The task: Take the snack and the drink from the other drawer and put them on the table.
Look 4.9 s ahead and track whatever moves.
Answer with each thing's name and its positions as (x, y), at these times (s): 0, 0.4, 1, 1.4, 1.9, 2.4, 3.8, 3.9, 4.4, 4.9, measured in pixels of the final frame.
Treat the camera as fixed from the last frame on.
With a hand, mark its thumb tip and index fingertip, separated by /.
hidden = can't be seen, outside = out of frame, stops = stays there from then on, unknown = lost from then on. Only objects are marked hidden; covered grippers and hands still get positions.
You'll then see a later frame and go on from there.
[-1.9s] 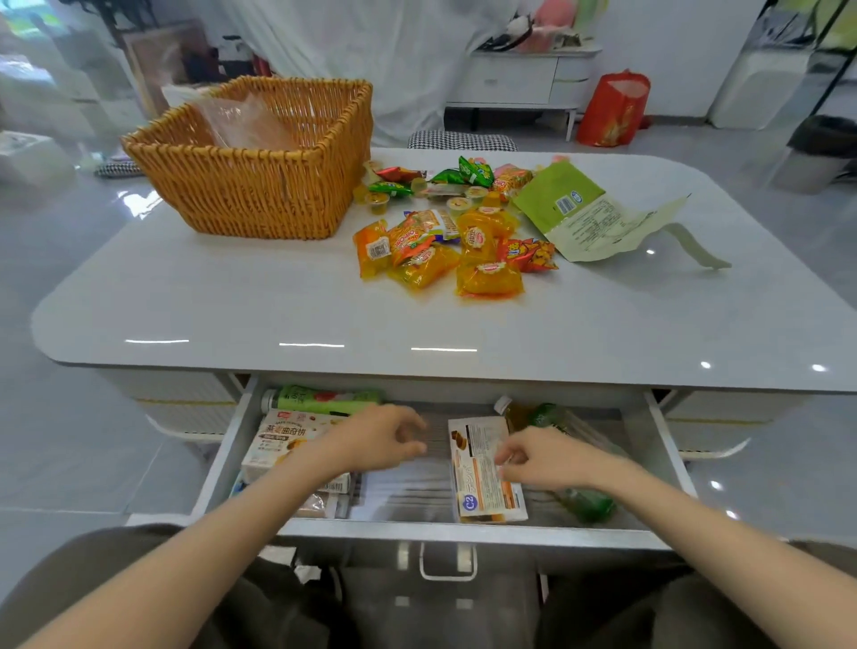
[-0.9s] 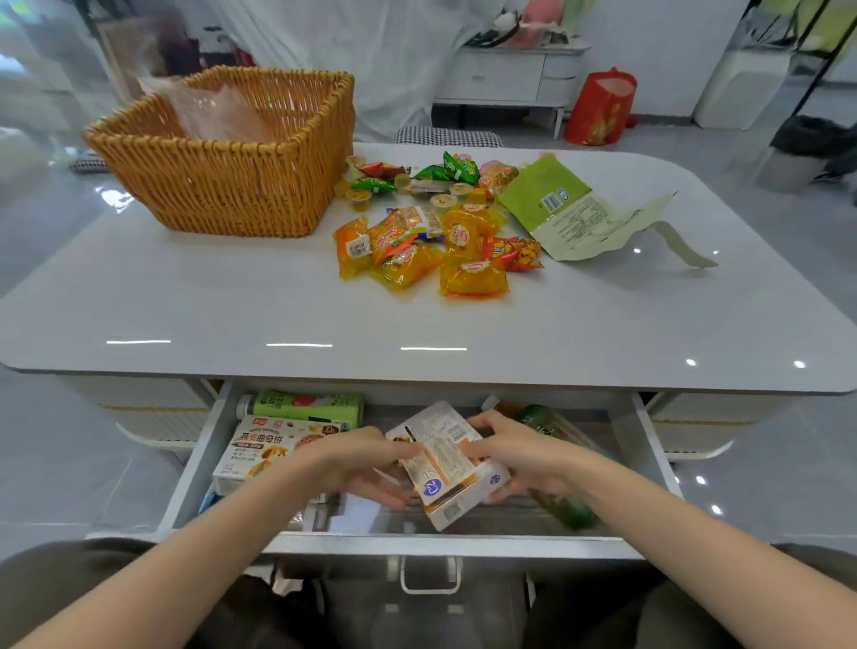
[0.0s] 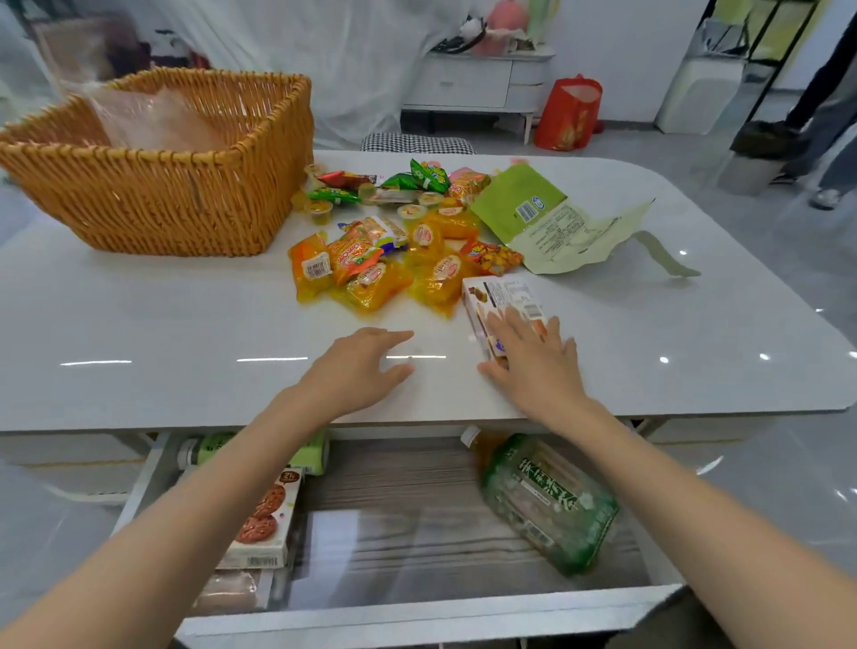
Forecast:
white snack box with blue logo: (505, 316) (505, 282) (511, 291) stops
large green tea bottle: (546, 498) (546, 498) (533, 497) (492, 512) (584, 322) (659, 266) (602, 285) stops
cookie box with cartoon dog: (265, 519) (265, 519) (265, 519) (265, 519) (265, 519) (265, 519) (247, 514) (262, 514) (363, 513) (371, 516)
light blue and white sachet: (136, 587) (136, 587) (136, 587) (136, 587) (136, 587) (136, 587) (136, 587) (136, 587) (206, 492) (230, 485)
left hand: (412, 362)/(413, 324) (421, 352)/(423, 317) (418, 409)/(436, 377) (372, 393)/(386, 362) (425, 364)/(435, 326) (459, 363)/(468, 329) (212, 551)/(237, 461) (217, 552)/(248, 464) (263, 588)/(281, 492) (245, 587)/(269, 495)
right hand: (484, 355)/(493, 307) (496, 318)/(494, 306) (509, 527)/(539, 438) (492, 569)/(481, 448) (535, 342)/(627, 281) (602, 273)/(708, 257) (267, 527)/(282, 518) (283, 529)/(304, 517) (382, 530)/(395, 511) (389, 524)/(411, 476)

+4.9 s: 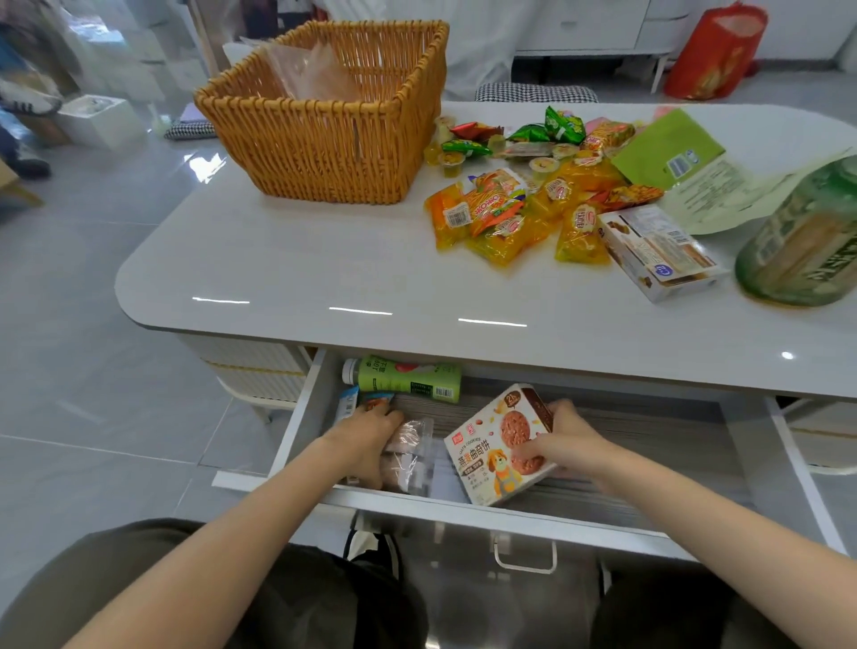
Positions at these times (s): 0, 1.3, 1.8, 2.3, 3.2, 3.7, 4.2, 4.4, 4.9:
cookie box with cartoon dog: (499, 446) (564, 297) (567, 264) (573, 257) stops
small green juice bottle: (404, 377) (404, 377) (404, 377) (404, 377) (404, 377) (404, 377) (397, 412) (414, 419) (514, 379)
light blue and white sachet: (375, 401) (478, 277) (463, 260) (453, 265) stops
blue sachet with orange picture: (347, 405) (347, 405) (347, 405) (351, 437) (387, 418) (344, 455) (316, 446) (411, 431) (347, 385)
clear pack of brown biscuits: (406, 456) (406, 456) (406, 456) (415, 459) (442, 446) (411, 448) (382, 459) (381, 453) (427, 366)
left hand: (383, 485)/(400, 417) (445, 317)/(472, 291) (447, 296)/(455, 271) (367, 430)/(357, 402) (395, 417)/(396, 413) (399, 459)/(400, 434) (368, 460)/(377, 434) (367, 453)/(382, 427) (411, 384)/(419, 362)
right hand: (514, 455)/(534, 419) (573, 329)/(560, 288) (539, 291)/(536, 271) (440, 443)/(433, 423) (463, 455)/(460, 423) (433, 446)/(427, 413) (422, 438)/(425, 412) (438, 448)/(446, 424) (521, 409)/(522, 386)

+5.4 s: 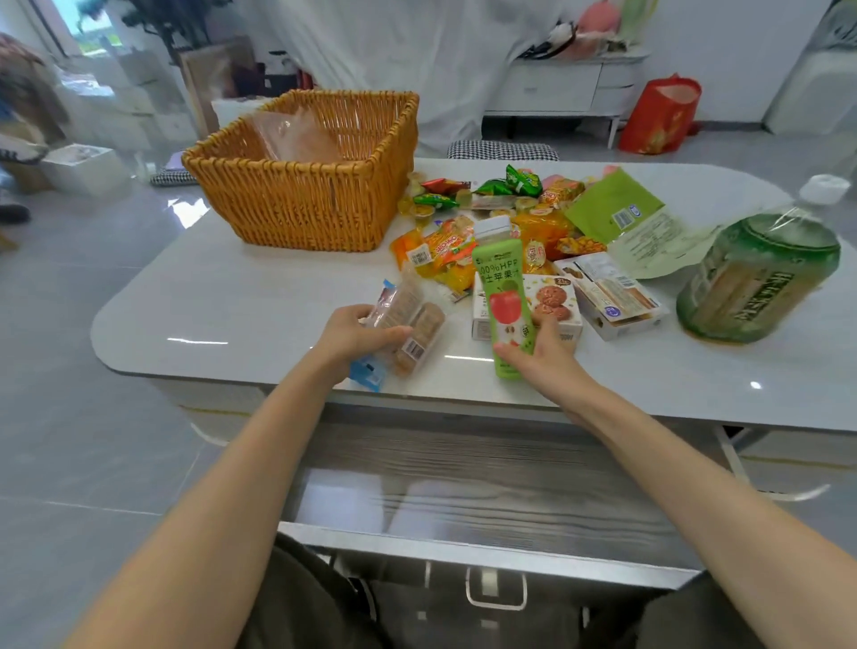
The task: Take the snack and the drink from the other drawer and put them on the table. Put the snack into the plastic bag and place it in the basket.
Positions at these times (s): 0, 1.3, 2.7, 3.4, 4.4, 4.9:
small green juice bottle: (503, 297) (494, 266) stops
blue sachet with orange picture: (368, 369) (365, 314) stops
clear pack of brown biscuits: (406, 325) (428, 298) (425, 305) stops
left hand: (413, 327)/(395, 317) (435, 326)/(435, 283) (412, 414)/(433, 372) (412, 339)/(409, 289) outside outside
right hand: (487, 339)/(520, 311) (476, 324)/(521, 293) (572, 433)/(540, 399) (465, 362)/(454, 327) outside outside

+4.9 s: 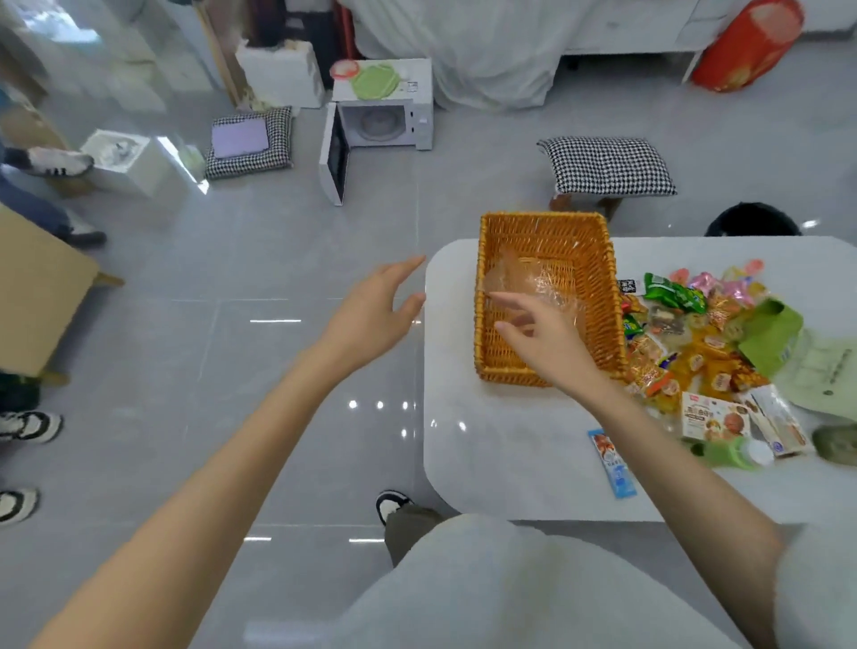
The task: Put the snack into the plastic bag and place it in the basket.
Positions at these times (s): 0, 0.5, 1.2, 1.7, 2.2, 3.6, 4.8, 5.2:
left hand: (420, 290)/(420, 249) (337, 142)/(356, 115) (503, 15)/(532, 3) (648, 5)/(681, 6) (746, 69)/(772, 87) (743, 286)/(756, 302) (660, 192)/(666, 201) (610, 232)/(615, 253)
right hand: (496, 321)/(489, 289) (398, 194)/(408, 174) (510, 84)/(533, 78) (617, 71)/(640, 77) (682, 101)/(700, 119) (711, 292)/(719, 304) (606, 210)/(599, 222) (573, 238)/(566, 250)

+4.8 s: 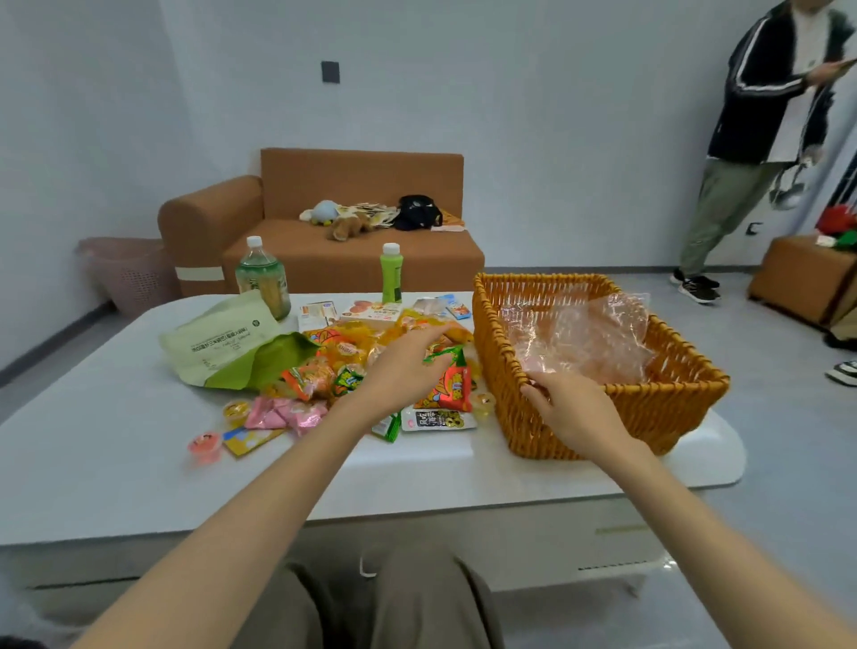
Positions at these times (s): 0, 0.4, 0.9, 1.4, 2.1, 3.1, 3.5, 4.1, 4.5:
clear plastic bag: (583, 337) (583, 337) (596, 363) (545, 276) (357, 374) (315, 423) (313, 468) (360, 484) (324, 475)
left hand: (453, 349)/(455, 316) (516, 335)/(505, 315) (522, 344)/(506, 305) (512, 287)/(481, 266) (285, 363)/(277, 336) (168, 396)/(193, 403) (185, 391)/(210, 413) (232, 396)/(260, 417) (202, 388)/(232, 408)
right hand: (523, 384)/(525, 383) (561, 351)/(564, 338) (566, 344)/(569, 340) (581, 228)/(574, 230) (374, 357)/(396, 335) (352, 394)/(353, 394) (308, 419)/(331, 416) (258, 489)/(266, 433) (275, 476)/(271, 450)

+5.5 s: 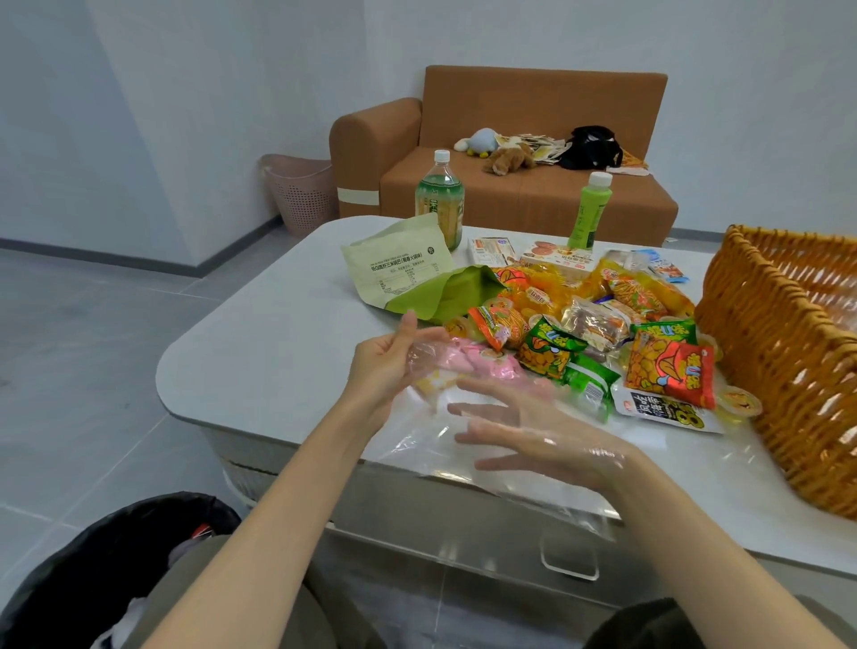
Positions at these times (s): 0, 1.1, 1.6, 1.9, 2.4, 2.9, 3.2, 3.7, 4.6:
clear plastic bag: (489, 435) (410, 364) (346, 358) (345, 357) (367, 351) (378, 346) (388, 361) (451, 372) (472, 399)
green snack packet: (549, 348) (549, 348) (549, 348) (549, 348) (537, 333) (566, 308) (544, 332) (478, 384) (434, 421)
pink snack packet: (495, 365) hidden (469, 364) (481, 389) (504, 401) (504, 401) (504, 401) hidden hidden
left hand: (415, 310)/(444, 337) (347, 320)/(352, 313) (282, 305)/(288, 309) (279, 304)/(284, 307) (303, 297)/(308, 304) (321, 292)/(326, 296) (333, 300)/(336, 309) (402, 306)/(413, 313) (412, 312)/(428, 307)
right hand: (469, 425)/(450, 377) (458, 346)/(463, 307) (456, 368)/(460, 334) (446, 387)/(477, 364) (517, 319)/(540, 302) (537, 302)/(564, 300) (535, 327)/(539, 311) (481, 369)/(471, 366) (450, 411)/(443, 395)

